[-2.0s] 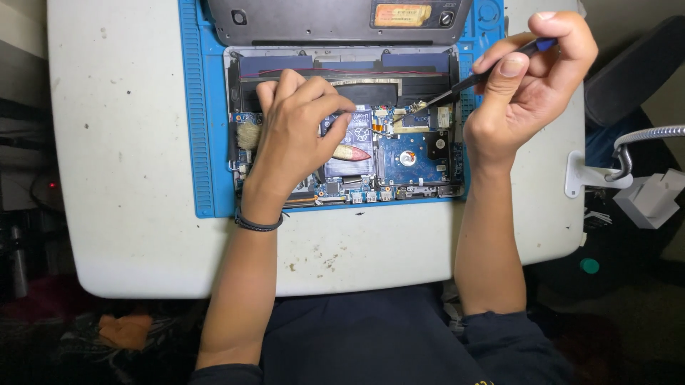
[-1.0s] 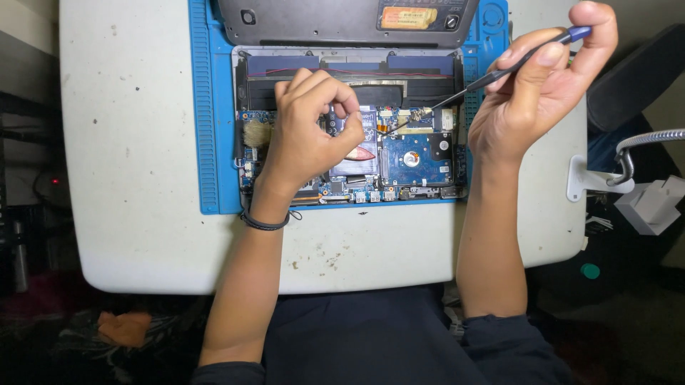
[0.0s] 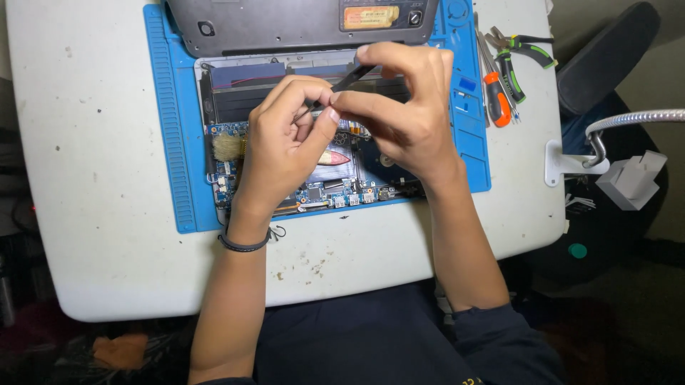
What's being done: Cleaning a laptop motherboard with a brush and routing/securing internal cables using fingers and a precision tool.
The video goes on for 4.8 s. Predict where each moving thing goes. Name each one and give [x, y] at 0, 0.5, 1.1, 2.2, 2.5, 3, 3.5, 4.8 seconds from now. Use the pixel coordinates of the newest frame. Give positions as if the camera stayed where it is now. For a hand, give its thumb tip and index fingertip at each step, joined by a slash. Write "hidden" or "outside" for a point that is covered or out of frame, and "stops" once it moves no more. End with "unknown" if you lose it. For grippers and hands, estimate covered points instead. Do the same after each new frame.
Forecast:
black precision screwdriver with blue cap: [340, 86] [333, 87] [361, 112] [415, 74] [441, 73] [439, 74] [439, 73] [419, 78]
left hand: [332, 109]/[331, 112] [325, 103]/[330, 113] [358, 128]/[355, 138] [312, 121]/[341, 106] [336, 120]/[346, 105] [364, 136]/[366, 109] [360, 136]/[367, 117] [341, 117]/[344, 124]
right hand: [345, 99]/[331, 99] [413, 69]/[418, 70] [467, 92]/[466, 99] [454, 56]/[446, 45] [476, 54]/[478, 43] [473, 54]/[473, 47] [470, 56]/[469, 47] [458, 55]/[458, 35]

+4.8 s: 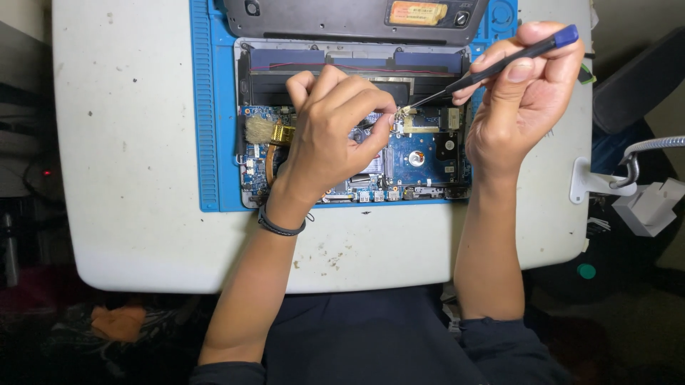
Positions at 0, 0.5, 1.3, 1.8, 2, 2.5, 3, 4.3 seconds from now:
black precision screwdriver with blue cap: [475, 78] [518, 73] [521, 74] [495, 82] [486, 82] [481, 83] [479, 81] [499, 89]
left hand: [385, 111]/[388, 118] [359, 87]/[364, 80] [373, 90]/[376, 84] [367, 116]/[393, 103] [368, 118]/[393, 109] [369, 119]/[391, 110] [369, 118]/[391, 109] [380, 110]/[374, 119]
right hand: [523, 58]/[523, 38] [603, 68]/[607, 40] [601, 69]/[608, 49] [539, 73]/[543, 58] [523, 75]/[529, 56] [520, 76]/[523, 60] [517, 72]/[522, 55] [556, 81]/[562, 63]

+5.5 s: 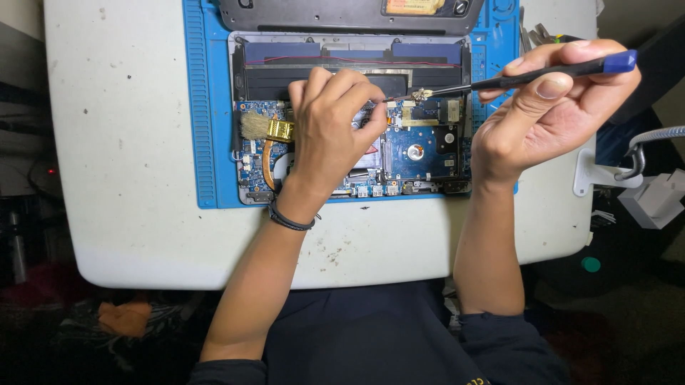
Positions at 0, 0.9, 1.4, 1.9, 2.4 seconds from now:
black precision screwdriver with blue cap: [503, 82] [523, 78] [491, 73] [475, 74] [462, 58]
left hand: [378, 100]/[378, 106] [384, 101]/[385, 106] [367, 107]/[383, 87] [368, 110]/[384, 100] [368, 111]/[385, 101]
right hand: [561, 77]/[567, 57] [593, 70]/[602, 45] [542, 62]/[544, 48] [511, 66]/[517, 48] [495, 41]/[523, 1]

